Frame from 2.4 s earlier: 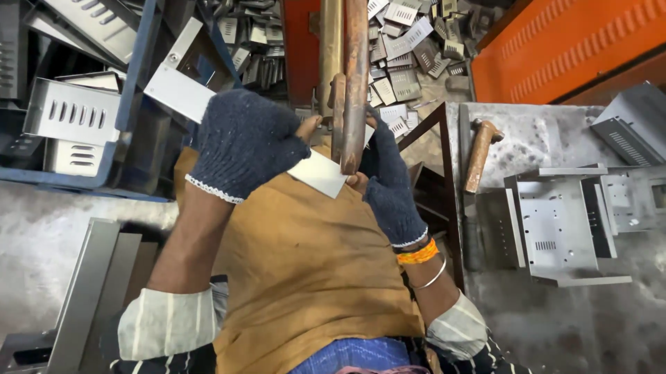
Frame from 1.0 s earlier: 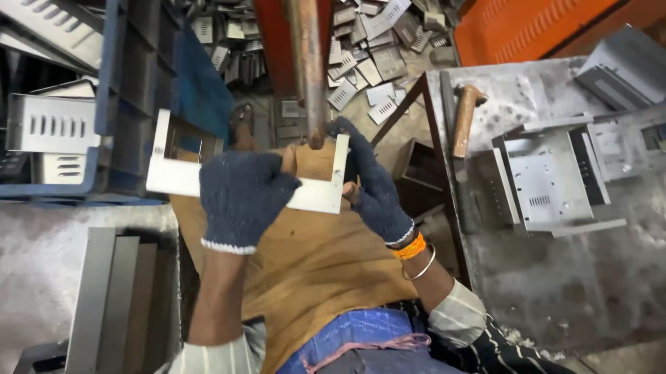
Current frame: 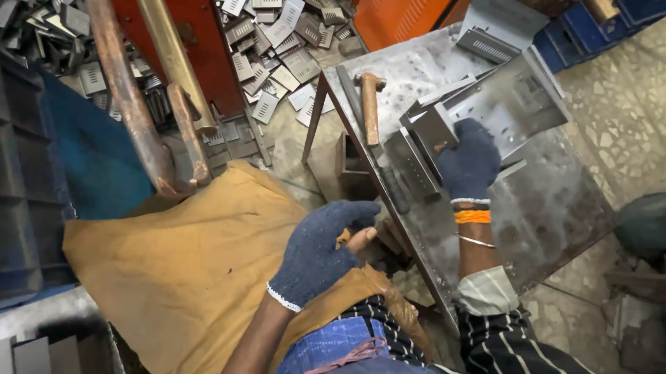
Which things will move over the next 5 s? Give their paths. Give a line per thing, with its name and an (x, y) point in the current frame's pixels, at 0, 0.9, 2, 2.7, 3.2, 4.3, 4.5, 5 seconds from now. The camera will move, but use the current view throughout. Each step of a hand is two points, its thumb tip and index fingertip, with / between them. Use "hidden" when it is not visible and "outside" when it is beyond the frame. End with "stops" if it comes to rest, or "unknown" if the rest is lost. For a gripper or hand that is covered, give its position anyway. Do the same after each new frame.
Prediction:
grey sheet-metal chassis with louvered end: (489, 114) (450, 149) stops
grey perforated sheet-metal chassis: hidden outside (97, 302) outside (267, 96) (188, 188) (191, 180) (157, 148)
small louvered metal end panel: outside outside outside outside outside (200, 219) (193, 216) (157, 176)
left hand: (374, 234)/(374, 207) (39, 347)/outside outside outside outside (155, 206)/(196, 196) (153, 216)/(194, 184) (196, 209)/(148, 156)
right hand: (440, 144)/(456, 132) (182, 270)/(149, 263) (200, 286)/(201, 266) (156, 303)/(181, 277) (317, 121)/(326, 78) (244, 216)/(247, 181) (257, 207)/(265, 176) (241, 171)/(238, 145)

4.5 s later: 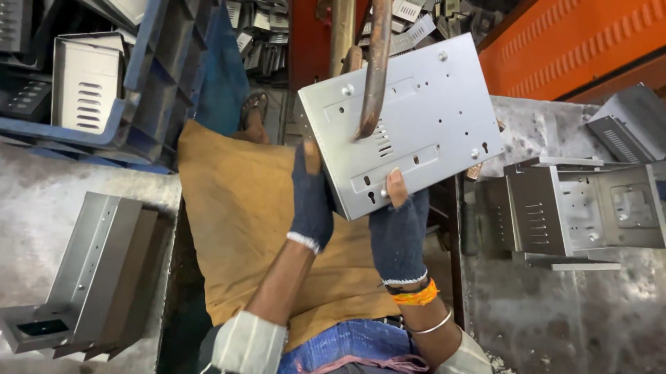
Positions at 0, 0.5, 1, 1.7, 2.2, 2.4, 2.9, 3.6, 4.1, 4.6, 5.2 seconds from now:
grey perforated sheet-metal chassis: (401, 125) (410, 94) (407, 71) (413, 64) (411, 90) (401, 105) (411, 82) (417, 70) (410, 63) (390, 64) (351, 71)
small louvered metal end panel: (317, 161) (321, 113) (323, 90) (324, 81) hidden hidden hidden hidden hidden hidden hidden
left hand: (302, 143)/(329, 135) (356, 153)/(317, 95) (351, 129)/(311, 69) (353, 126)/(312, 68) (310, 121)/(277, 80) (312, 149)/(320, 111) (329, 140)/(345, 112) (333, 143)/(340, 135) (355, 165)/(350, 123) (342, 157)/(318, 119) (289, 161)/(281, 134)
right hand: (398, 177)/(405, 155) (409, 139)/(402, 119) (401, 117)/(403, 95) (402, 113)/(406, 89) (423, 141)/(427, 110) (443, 143)/(430, 118) (450, 106)/(444, 87) (444, 107)/(444, 84) (452, 92)/(444, 73) (432, 95)/(426, 72) (395, 99)/(393, 68)

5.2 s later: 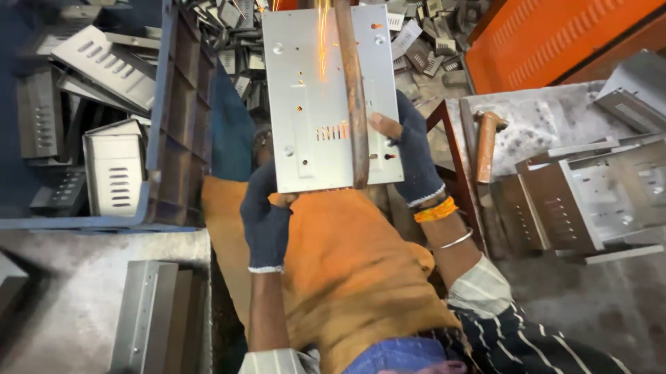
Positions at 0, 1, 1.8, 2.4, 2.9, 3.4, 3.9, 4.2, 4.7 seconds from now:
grey perforated sheet-metal chassis: (333, 99) (365, 171) (403, 137) (405, 150) (340, 216) (330, 208) (268, 154) (262, 150) (275, 144)
small louvered metal end panel: hidden (320, 154) (328, 165) (329, 187) (339, 218) (333, 215) hidden hidden hidden
left hand: (291, 192)/(279, 168) (335, 158)/(315, 126) (343, 178)/(319, 140) (263, 182)/(306, 152) (272, 222)/(282, 242) (273, 204)/(277, 233) (322, 133)/(288, 153) (324, 131)/(293, 144) (331, 134)/(306, 142)
right hand: (378, 118)/(372, 88) (368, 131)/(377, 154) (369, 150)/(383, 150) (373, 173)/(386, 174) (436, 187)/(416, 192) (428, 202)/(418, 193) (353, 186)/(362, 129) (345, 179)/(360, 123) (353, 188)/(366, 131)

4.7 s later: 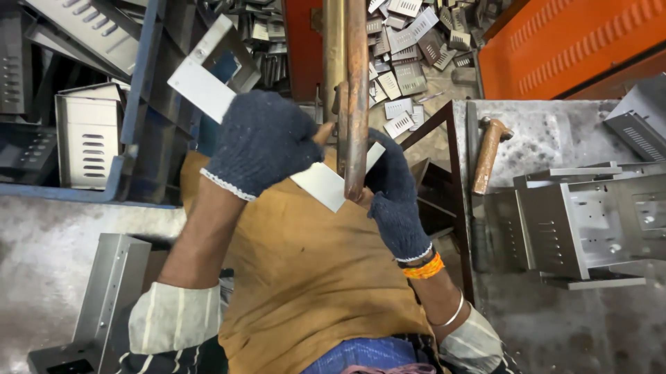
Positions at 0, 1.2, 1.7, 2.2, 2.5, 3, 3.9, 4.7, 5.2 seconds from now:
grey perforated sheet-metal chassis: (268, 135) (429, 261) (632, 215) (611, 228) stops
small louvered metal end panel: hidden (522, 260) (542, 244) (559, 230) stops
grey perforated sheet-metal chassis: (106, 303) (106, 303) (106, 303) (106, 303) (106, 303) outside (268, 201) (504, 127) (400, 172)
small louvered metal end panel: (90, 140) (90, 140) (90, 140) (90, 140) (90, 140) (90, 140) (126, 139) (239, 198) (307, 207)
left hand: (330, 134)/(302, 140) (503, 277)/(470, 285) (553, 288)/(554, 283) (448, 235)/(426, 239) (216, 235)/(218, 228) (95, 352)/(52, 346) (69, 113)/(76, 128) (245, 212)/(259, 196) (283, 201)/(324, 197)
right hand: (350, 196)/(369, 134) (565, 201)/(518, 228) outside (505, 205)/(500, 216) (283, 251)/(282, 254) (165, 356)/(97, 335) (290, 242)/(309, 224) (504, 193)/(523, 149) (398, 224)/(405, 190)

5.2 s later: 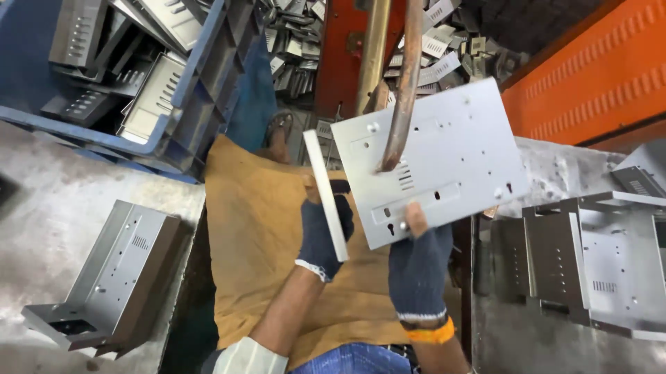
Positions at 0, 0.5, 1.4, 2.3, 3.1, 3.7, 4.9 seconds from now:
grey perforated sheet-metal chassis: (429, 161) (433, 167) (456, 94) (464, 106) (469, 138) (464, 104) (475, 88)
small louvered metal end panel: (326, 194) (343, 188) (352, 115) (360, 122) hidden hidden hidden
left hand: (309, 179)/(345, 185) (331, 164)/(350, 178) (377, 142)/(339, 98) (374, 151)/(347, 100) (351, 167)/(361, 129) (368, 153)/(380, 137) (410, 182)/(390, 128)
right hand: (420, 208)/(427, 184) (412, 211)/(424, 182) (429, 142)/(429, 121) (429, 151)/(441, 128) (469, 162)/(460, 142) (468, 140)/(472, 119) (486, 118)/(477, 96)

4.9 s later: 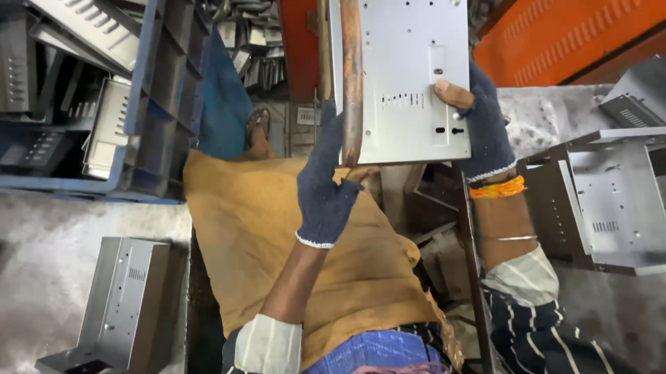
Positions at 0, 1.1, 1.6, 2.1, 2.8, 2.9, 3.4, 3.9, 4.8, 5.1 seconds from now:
grey perforated sheet-metal chassis: (401, 68) (340, 80) (312, 73) (397, 152) (377, 205) (380, 203) (395, 214) (428, 178) (404, 187) (378, 210)
small louvered metal end panel: hidden hidden hidden (394, 210) (374, 222) (377, 220) (394, 225) (428, 178) (404, 187) (375, 216)
hammer with brown wrapped handle: (483, 148) (483, 148) (483, 148) (483, 148) (496, 129) (508, 150) (513, 218) (521, 240) (487, 141) (503, 137)
left hand: (377, 171)/(340, 120) (287, 181)/(275, 154) (263, 165)/(263, 156) (387, 218)/(370, 215) (364, 193)/(369, 192) (364, 188)/(372, 188) (390, 191)/(393, 189) (434, 183)/(427, 165) (402, 194)/(395, 178) (349, 201)/(361, 203)
right hand: (442, 87)/(432, 64) (377, 109)/(376, 82) (358, 100)/(361, 74) (401, 192)/(405, 156) (484, 137)/(481, 128) (493, 176)/(480, 169) (468, 201)/(476, 178) (475, 225)/(477, 208) (469, 153)/(490, 135) (449, 146)/(450, 134)

